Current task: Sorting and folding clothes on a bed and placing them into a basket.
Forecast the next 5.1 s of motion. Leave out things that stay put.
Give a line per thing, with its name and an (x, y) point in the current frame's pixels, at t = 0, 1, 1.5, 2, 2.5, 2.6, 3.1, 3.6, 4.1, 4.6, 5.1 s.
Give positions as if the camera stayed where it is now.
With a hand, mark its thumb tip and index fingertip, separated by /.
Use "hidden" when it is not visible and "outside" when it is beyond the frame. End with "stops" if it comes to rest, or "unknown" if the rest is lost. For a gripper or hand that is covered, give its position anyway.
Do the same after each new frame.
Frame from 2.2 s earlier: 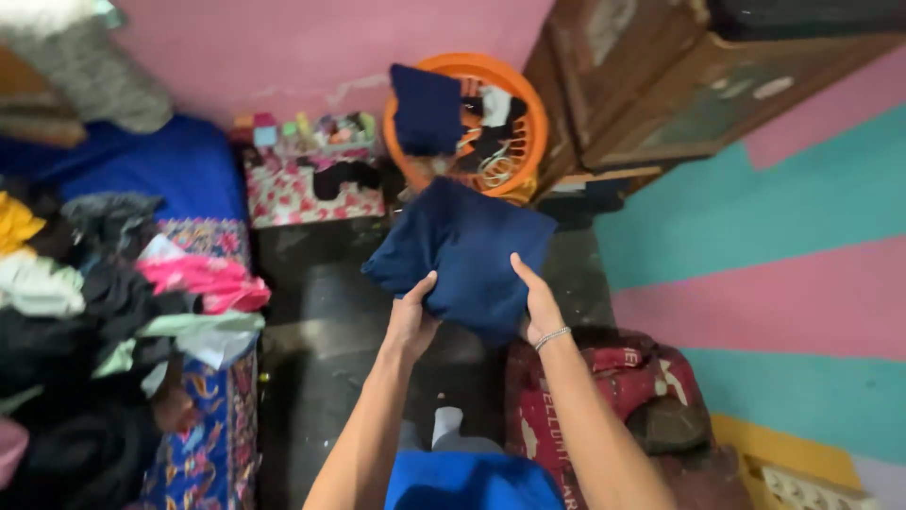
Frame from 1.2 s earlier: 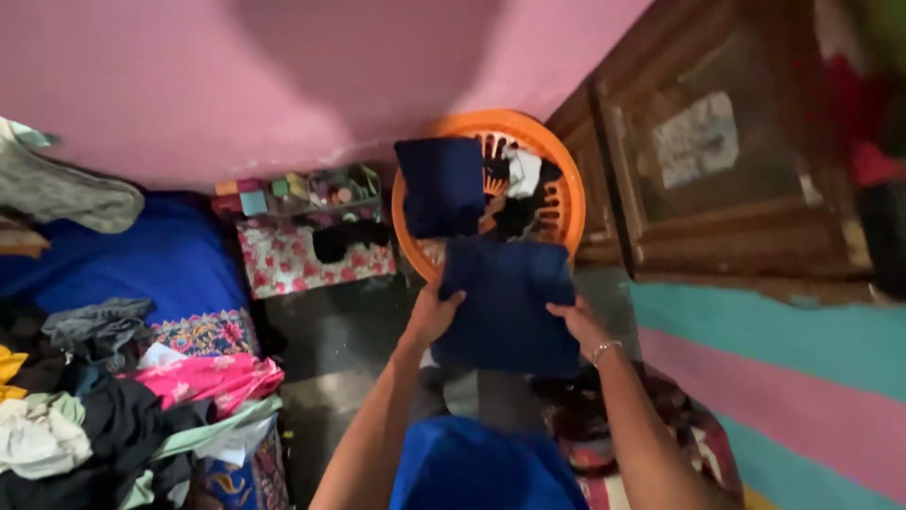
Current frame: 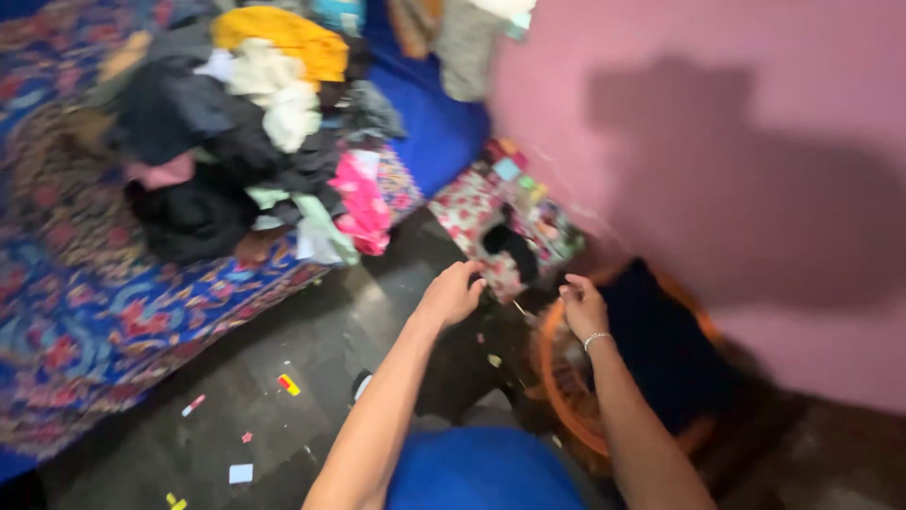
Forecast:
dark slate shirt with white neck seam: (167, 108) (167, 108) (167, 108) (113, 90) outside outside outside outside outside outside outside
dusty pink garment: (160, 171) (160, 171) (160, 171) (160, 171) (160, 171) (160, 171) (160, 171) (160, 171) (160, 171) (160, 171) (122, 255)
left hand: (483, 285)/(483, 271) (145, 264)/(144, 259) (121, 167)/(110, 160) (72, 126)/(30, 122) outside outside outside outside outside outside outside
right hand: (563, 290)/(566, 280) (243, 239)/(241, 217) (222, 122)/(238, 103) (28, 96)/(34, 97) outside outside outside outside outside (54, 267)/(57, 259) (88, 235)/(96, 234)

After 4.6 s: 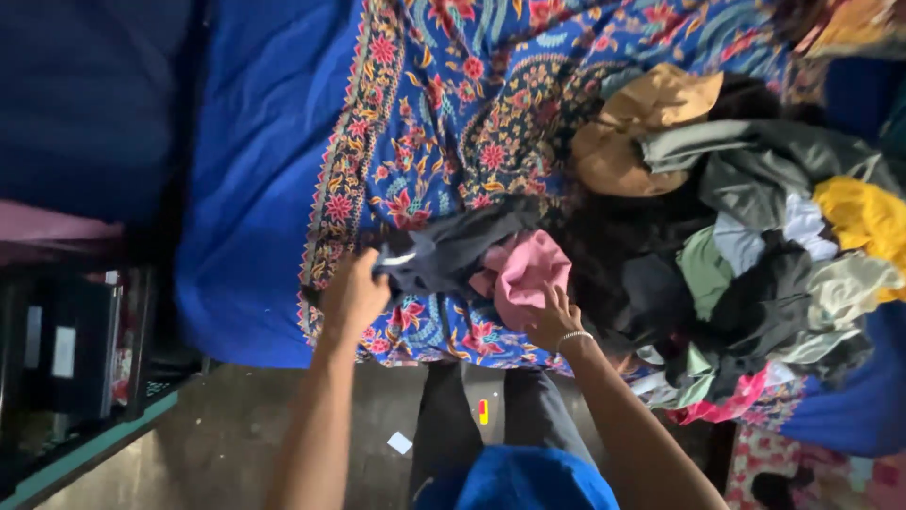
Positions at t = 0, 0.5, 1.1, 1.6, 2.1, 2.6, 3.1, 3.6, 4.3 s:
dark slate shirt with white neck seam: (450, 249) (485, 236) (620, 207) (616, 227) (577, 214) (473, 183) (422, 201) (407, 202) (416, 205)
dusty pink garment: (525, 276) (513, 281) (797, 237) (798, 228) stops
left hand: (383, 276)/(375, 259) (456, 260)/(453, 240) (666, 202)/(669, 165) (580, 248)/(575, 206) (503, 236)/(453, 223) (302, 218)/(294, 199) (227, 199)/(230, 185) (269, 166)/(273, 148) (287, 172)/(292, 153)
right hand: (525, 328)/(519, 306) (552, 296)/(553, 294) outside (773, 181)/(761, 155) (751, 184)/(760, 132) (718, 134)/(696, 100) (592, 219)/(588, 193) (521, 200)/(510, 170) (538, 215)/(538, 190)

